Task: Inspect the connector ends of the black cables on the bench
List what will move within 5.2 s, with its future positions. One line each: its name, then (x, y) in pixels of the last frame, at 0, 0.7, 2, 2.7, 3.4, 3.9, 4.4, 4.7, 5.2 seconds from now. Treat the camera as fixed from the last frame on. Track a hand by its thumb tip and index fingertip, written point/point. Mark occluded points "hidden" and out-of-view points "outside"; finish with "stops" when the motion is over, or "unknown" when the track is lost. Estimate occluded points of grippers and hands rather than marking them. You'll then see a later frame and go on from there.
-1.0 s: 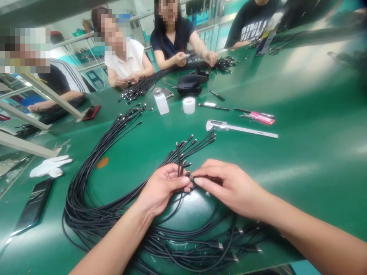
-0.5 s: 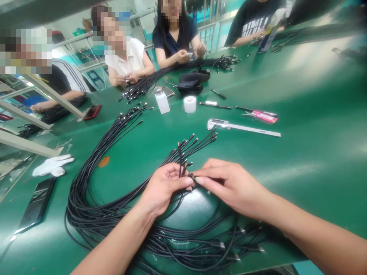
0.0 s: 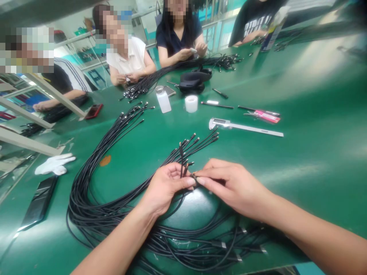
small bunch of black cables: (183, 187) (183, 187) (178, 182) (176, 181) (181, 182) (186, 183) stops
thin black pen-like tool: (217, 181) (217, 179) (216, 182) (217, 178) (215, 177) (219, 171) (217, 176) (218, 178) (218, 180)
left hand: (199, 182)/(188, 176) (198, 178)/(188, 177) (195, 179)/(181, 179) (195, 178)/(180, 178) (203, 184)/(186, 181) (202, 182)/(194, 176) (197, 173)/(193, 172) (199, 176)/(192, 173) (200, 179)/(191, 176)
right hand: (201, 179)/(190, 181) (201, 177)/(191, 182) (198, 180)/(187, 178) (201, 176)/(191, 178) (200, 178)/(194, 176) (204, 170)/(206, 175) (202, 174)/(196, 176) (201, 177)/(191, 182) (202, 179)/(191, 183)

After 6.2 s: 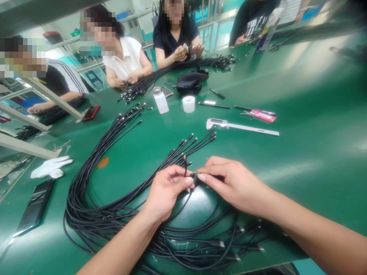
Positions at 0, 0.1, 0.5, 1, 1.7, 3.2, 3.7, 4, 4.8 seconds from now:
left hand: (196, 179)/(189, 177) (195, 177)/(190, 176) (196, 177)/(191, 175) (198, 180)/(192, 178) (190, 171)/(192, 168) (197, 179)/(191, 169) (195, 178)/(190, 174) (196, 178)/(191, 176) (195, 179)/(192, 178)
right hand: (201, 176)/(191, 180) (201, 174)/(191, 179) (199, 177)/(191, 182) (198, 177)/(189, 184) (200, 171)/(199, 175) (198, 175)/(196, 179) (197, 179)/(193, 187) (196, 180)/(193, 188) (197, 179)/(190, 185)

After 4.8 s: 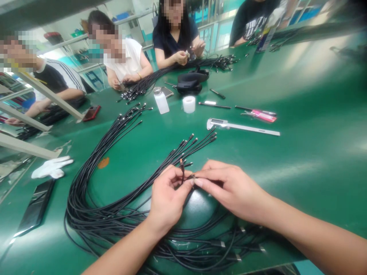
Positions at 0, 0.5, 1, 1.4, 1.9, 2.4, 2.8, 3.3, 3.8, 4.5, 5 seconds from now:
small bunch of black cables: (185, 182) (183, 182) (187, 181) (187, 181) (187, 181) (188, 181) (187, 182) (198, 185) (201, 187) (186, 187) (188, 189)
thin black pen-like tool: (216, 183) (216, 179) (216, 181) (216, 181) (217, 178) (216, 181) (218, 175) (221, 169) (221, 174) (217, 174) (217, 176)
left hand: (196, 180)/(192, 178) (197, 178)/(191, 175) (200, 182)/(194, 176) (199, 180)/(193, 176) (199, 180)/(194, 177) (204, 184)/(195, 177) (200, 180)/(194, 177) (210, 191)/(201, 187) (211, 190)/(207, 195) (193, 171)/(192, 170) (196, 175)/(194, 177)
right hand: (197, 180)/(190, 186) (200, 176)/(193, 182) (198, 179)/(195, 190) (198, 179)/(195, 191) (199, 176)/(191, 179) (197, 180)/(196, 192) (200, 172)/(193, 177) (202, 168)/(199, 162) (201, 176)/(200, 172) (202, 172)/(194, 174) (199, 175)/(191, 175)

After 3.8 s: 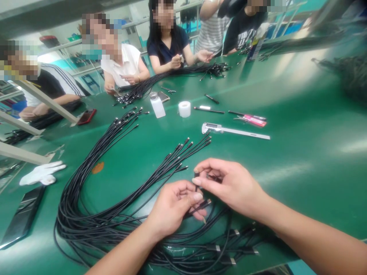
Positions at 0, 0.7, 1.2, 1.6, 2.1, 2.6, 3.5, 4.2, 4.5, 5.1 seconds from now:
small bunch of black cables: (196, 191) (182, 191) (184, 193) stops
thin black pen-like tool: (214, 178) (211, 178) (212, 180) (211, 181) (212, 182) (213, 179) (213, 176) (210, 184) stops
left hand: (205, 194)/(202, 199) (188, 175)/(187, 174) (191, 179)/(190, 181) (190, 178)/(190, 181) (189, 179)/(190, 182) (192, 179)/(190, 184) (187, 175)/(188, 176) (189, 182)/(186, 184) stops
right hand: (196, 180)/(195, 176) (196, 176)/(189, 177) (194, 179)/(187, 179) (194, 180)/(187, 181) (194, 180)/(188, 183) (196, 179)/(188, 182) (197, 174)/(191, 176) (193, 183)/(187, 188) (194, 183)/(187, 188) (194, 181)/(186, 184)

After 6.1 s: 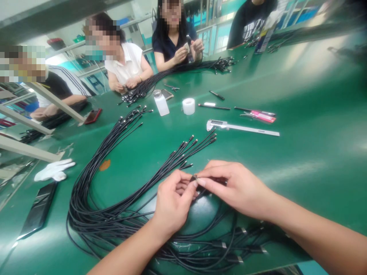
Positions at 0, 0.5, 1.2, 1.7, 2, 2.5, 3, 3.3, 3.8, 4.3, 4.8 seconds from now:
small bunch of black cables: (191, 196) (192, 198) (196, 219) stops
bunch of black cables: (177, 157) (177, 157) (170, 163) (167, 170) (182, 180) (175, 178) (159, 176) (154, 181) (167, 187) (169, 194) (172, 201)
thin black pen-like tool: (218, 181) (221, 172) (227, 157) (224, 156) (226, 169) (221, 174) (229, 186) (247, 215) (202, 189) (198, 144) (187, 172)
left hand: (200, 182)/(195, 183) (200, 180)/(194, 182) (176, 172)/(165, 153) (171, 173)/(168, 176) (186, 193)/(181, 182) (174, 175)/(172, 168) (170, 172)/(170, 164) (171, 163)/(169, 173) (175, 168)/(180, 177) (187, 187)/(187, 188) (192, 190)/(185, 192)
right hand: (201, 180)/(197, 190) (203, 169)/(198, 173) (218, 144)/(207, 136) (206, 148)/(203, 155) (214, 142)/(210, 145) (214, 146)/(212, 149) (215, 154)/(213, 155) (221, 182)/(215, 178) (165, 175)/(173, 175) (179, 148)/(179, 131) (172, 177)/(168, 168)

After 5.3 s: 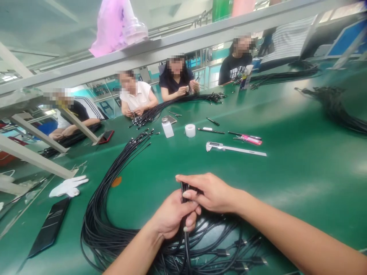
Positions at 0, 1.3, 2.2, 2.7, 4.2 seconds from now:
bunch of black cables: (186, 205) (183, 198) (183, 198) (184, 197) (187, 198)
thin black pen-like tool: (196, 190) (212, 183) (208, 186) stops
left hand: (203, 200)/(199, 209) (191, 184)/(192, 187) (199, 192)/(191, 191) (194, 186)/(192, 187) (202, 196)/(197, 195)
right hand: (188, 193)/(176, 179) (198, 180)/(193, 187) (197, 187)/(190, 185) (199, 182)/(204, 192) (194, 190)/(191, 192)

